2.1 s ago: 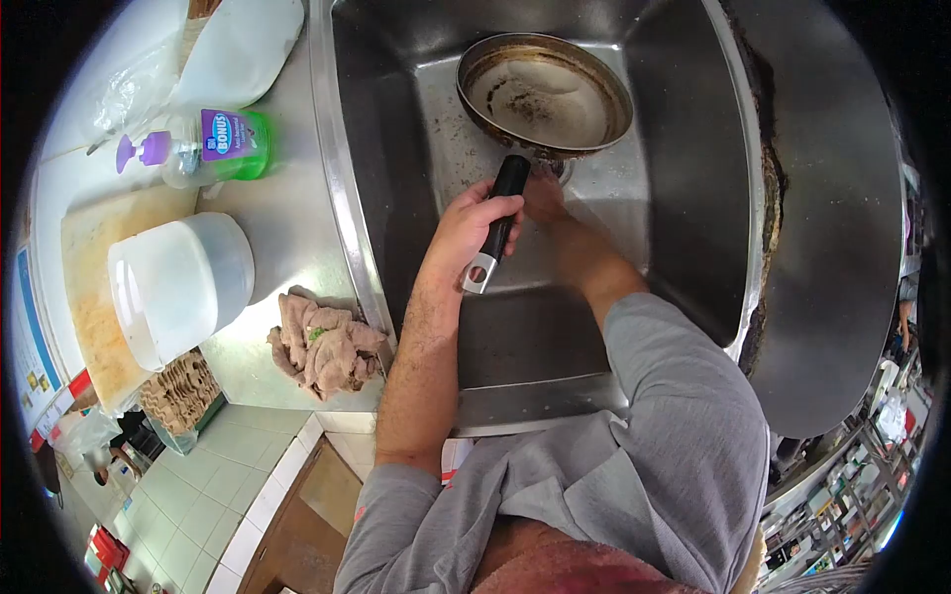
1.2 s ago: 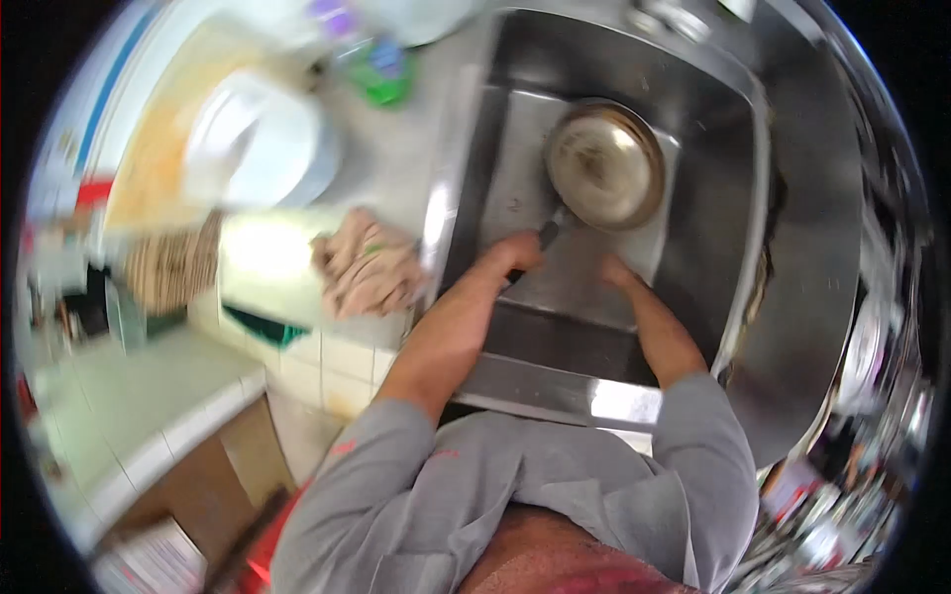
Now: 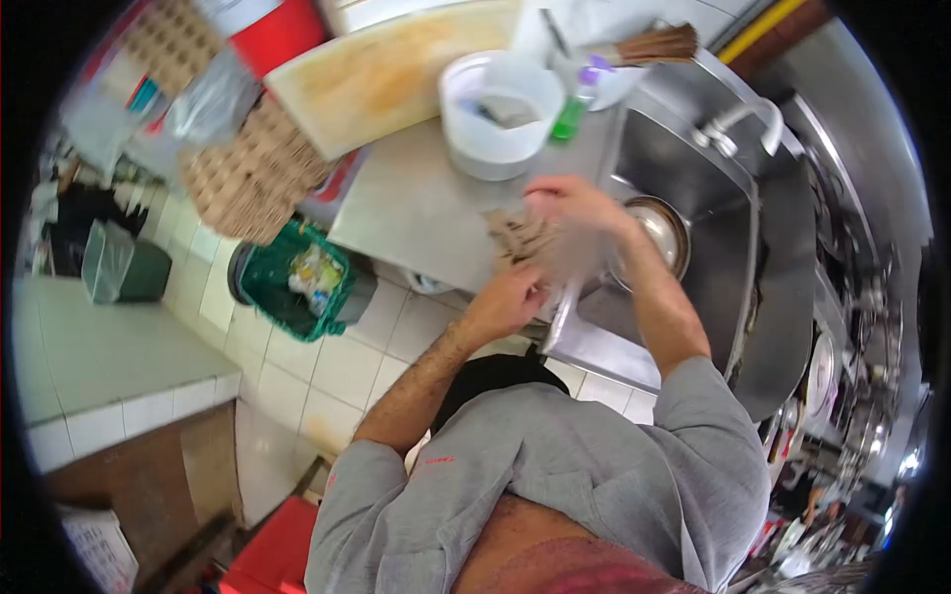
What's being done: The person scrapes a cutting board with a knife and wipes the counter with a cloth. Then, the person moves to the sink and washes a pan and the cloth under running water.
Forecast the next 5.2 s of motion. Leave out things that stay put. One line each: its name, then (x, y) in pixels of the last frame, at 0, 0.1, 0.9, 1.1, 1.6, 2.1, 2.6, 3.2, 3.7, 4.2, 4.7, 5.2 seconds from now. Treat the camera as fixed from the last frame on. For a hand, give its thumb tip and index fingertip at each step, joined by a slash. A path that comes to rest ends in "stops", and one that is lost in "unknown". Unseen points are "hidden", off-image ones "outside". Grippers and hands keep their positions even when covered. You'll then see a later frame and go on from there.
beige cloth: (520, 245) (532, 232) (532, 239) (536, 238) (536, 244) (536, 244) (536, 244) (536, 244) (536, 244) (543, 243) (570, 77) (477, 111)
left hand: (546, 297)/(549, 278) (570, 267)/(570, 244) (571, 234)/(562, 210) (572, 235)/(562, 210) (646, 254)/(651, 228) (625, 297)/(615, 292) (632, 291)/(623, 283) (633, 292)/(622, 288) (634, 281)/(633, 269) (532, 248)/(519, 225) (575, 72)/(542, 36) (487, 121)/(494, 113)
right hand: (533, 202)/(527, 197) (664, 165)/(661, 166) (722, 142)/(725, 141) (720, 142)/(725, 139) (688, 179)/(688, 175) (706, 181)/(708, 172) (707, 177)/(708, 171) (670, 260)/(668, 255) (629, 266)/(628, 257) (563, 232)/(559, 222) (662, 337)/(663, 328) (676, 342)/(678, 331)

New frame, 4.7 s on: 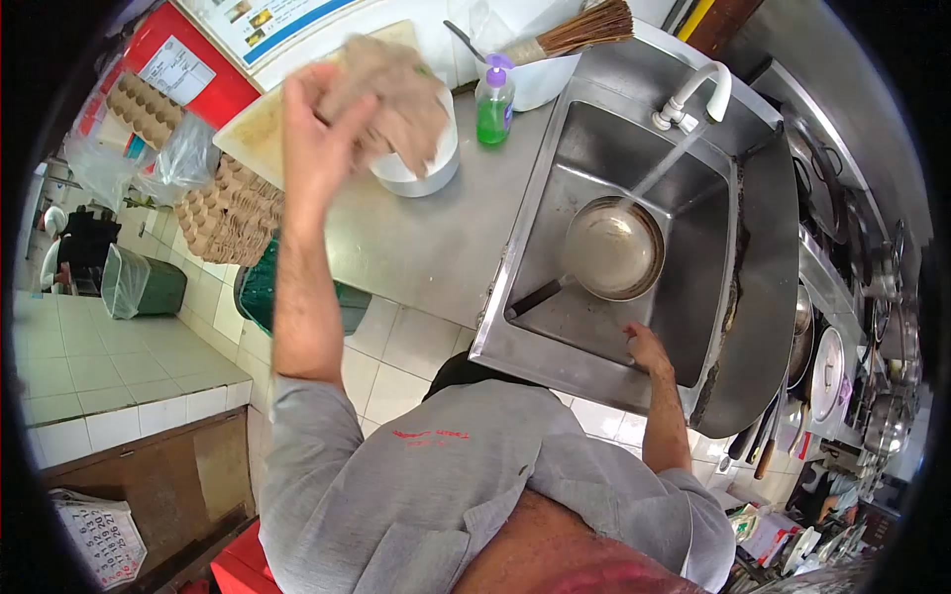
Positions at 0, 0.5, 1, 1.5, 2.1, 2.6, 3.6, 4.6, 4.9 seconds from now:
beige cloth: (389, 101) (395, 134) (401, 110) (668, 18) (638, 174) (645, 183) (653, 181) (660, 202) (652, 190)
left hand: (378, 99)/(344, 78) (399, 143)/(412, 132) (399, 77)/(401, 65) unknown
right hand: (625, 340)/(626, 330) (637, 345)/(640, 333) (635, 338)/(637, 323) (649, 187)/(632, 181) (661, 174)/(666, 167) (675, 170)/(670, 176) (679, 169)/(677, 174) (673, 187)/(657, 177) (646, 182)/(647, 176)

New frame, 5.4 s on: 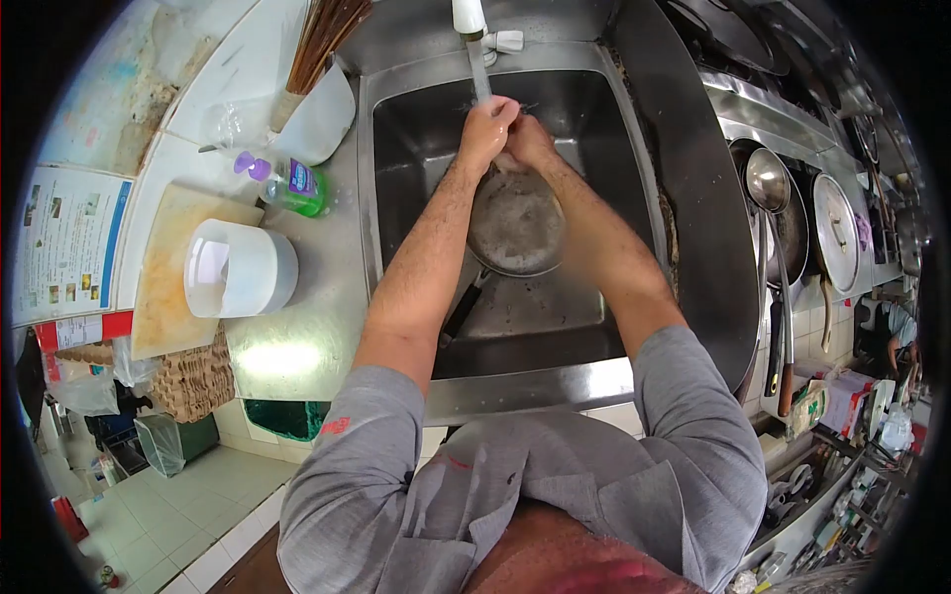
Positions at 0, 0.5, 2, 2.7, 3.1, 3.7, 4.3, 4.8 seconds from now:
beige cloth: (507, 148) (517, 208) (520, 158) (499, 138) (493, 150) (498, 151) (498, 161) (511, 143)
left hand: (512, 107)/(514, 110) (483, 284)/(471, 289) (500, 197)/(483, 172) (500, 118)/(486, 107) (500, 118)/(507, 113) (500, 133)/(491, 132) (484, 124)/(473, 126) (516, 100)/(509, 106)
right hand: (504, 137)/(502, 129) (542, 221)/(541, 201) (514, 90)/(508, 88) (514, 108)/(489, 113) (505, 121)/(482, 113) (490, 164)/(500, 137) (516, 132)/(507, 128) (528, 145)/(519, 137)

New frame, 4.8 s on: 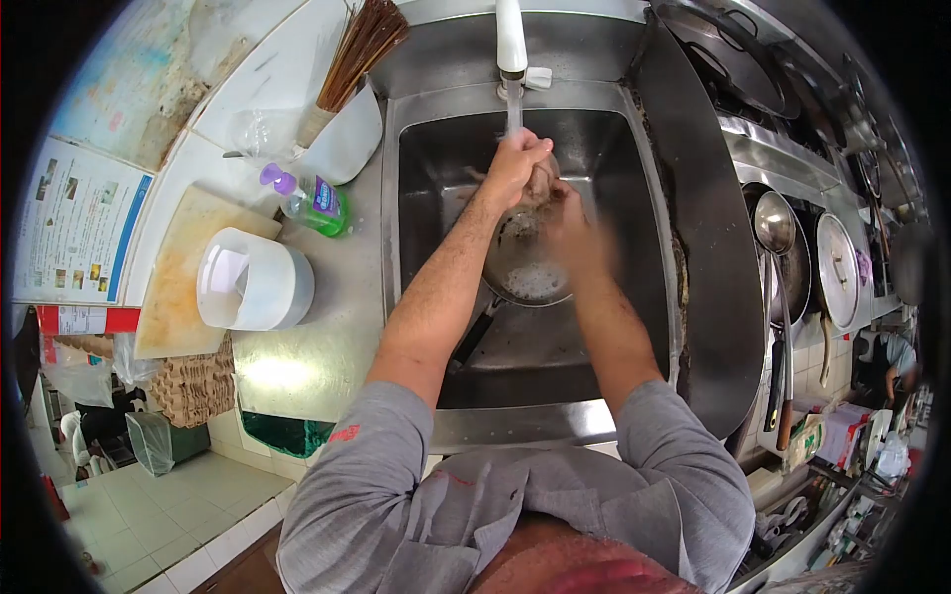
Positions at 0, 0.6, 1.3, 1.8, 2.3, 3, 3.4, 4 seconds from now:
beige cloth: (536, 181) (512, 182) (525, 180) (520, 192) (518, 186) (526, 169) (517, 196) (577, 264)
left hand: (545, 140)/(538, 145) (485, 152)/(508, 154) (528, 149)/(532, 146) (535, 177)/(528, 170) (513, 164)/(508, 164) (526, 141)/(520, 129) (494, 165)/(487, 154) (526, 310)/(519, 317)
right hand: (552, 184)/(543, 176) (519, 163)/(525, 145) (539, 146)/(514, 147) (496, 203)/(497, 193) (518, 178)/(517, 177) (527, 107)/(542, 84) (521, 176)/(505, 175) (578, 263)/(581, 251)

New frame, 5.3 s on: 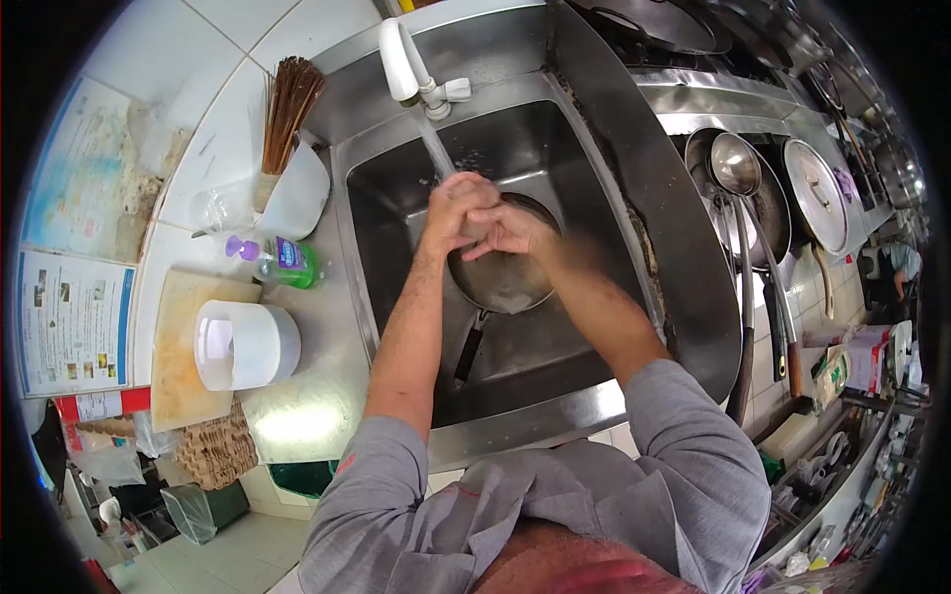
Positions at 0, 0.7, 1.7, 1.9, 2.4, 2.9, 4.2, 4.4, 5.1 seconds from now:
beige cloth: (475, 217) (509, 311) (725, 568) (752, 539) (796, 544) (845, 515) (895, 415) (896, 419) (887, 437)
left hand: (485, 193)/(482, 183) (515, 290)/(513, 285) (465, 338)/(462, 342) (510, 318)/(509, 307) (737, 481)/(741, 464) (799, 426)/(800, 415) (863, 373)/(860, 363) (870, 330)/(868, 321) (853, 199)/(853, 186)
right hand: (471, 216)/(457, 208) (496, 318)/(498, 305) (701, 531)/(706, 485) (753, 507)/(747, 482) (791, 537)/(792, 531) (846, 524)/(846, 519) (890, 403)/(895, 404) (893, 409)/(896, 410) (885, 415)/(887, 415)

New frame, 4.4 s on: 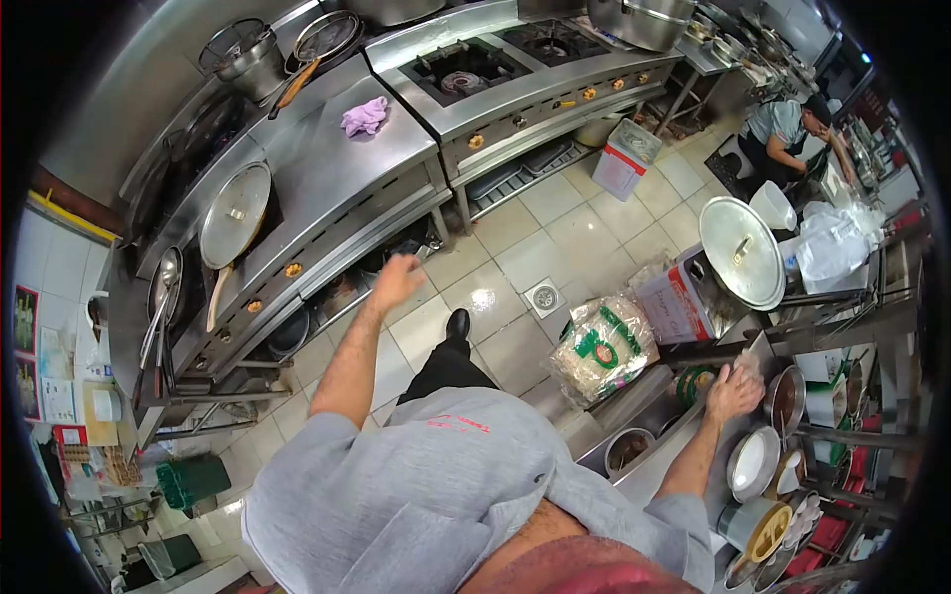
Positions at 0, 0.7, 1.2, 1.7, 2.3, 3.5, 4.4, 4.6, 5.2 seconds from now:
beige cloth: (741, 386) (683, 449) (688, 459) (688, 459) (688, 459) hidden hidden hidden hidden
small light purple cloth: (364, 116) (366, 112) (518, 207) (653, 499) hidden hidden hidden hidden hidden
left hand: (423, 277)/(417, 264) (375, 125)/(370, 111) (486, 226)/(493, 215) (461, 286)/(469, 269) unknown
right hand: (729, 368)/(746, 365) (662, 398)/(680, 396) (566, 254)/(550, 248) (682, 495)/(697, 499) outside (109, 519)/(92, 532) (66, 352)/(87, 335) (62, 337)/(69, 332) (100, 379)/(101, 373)

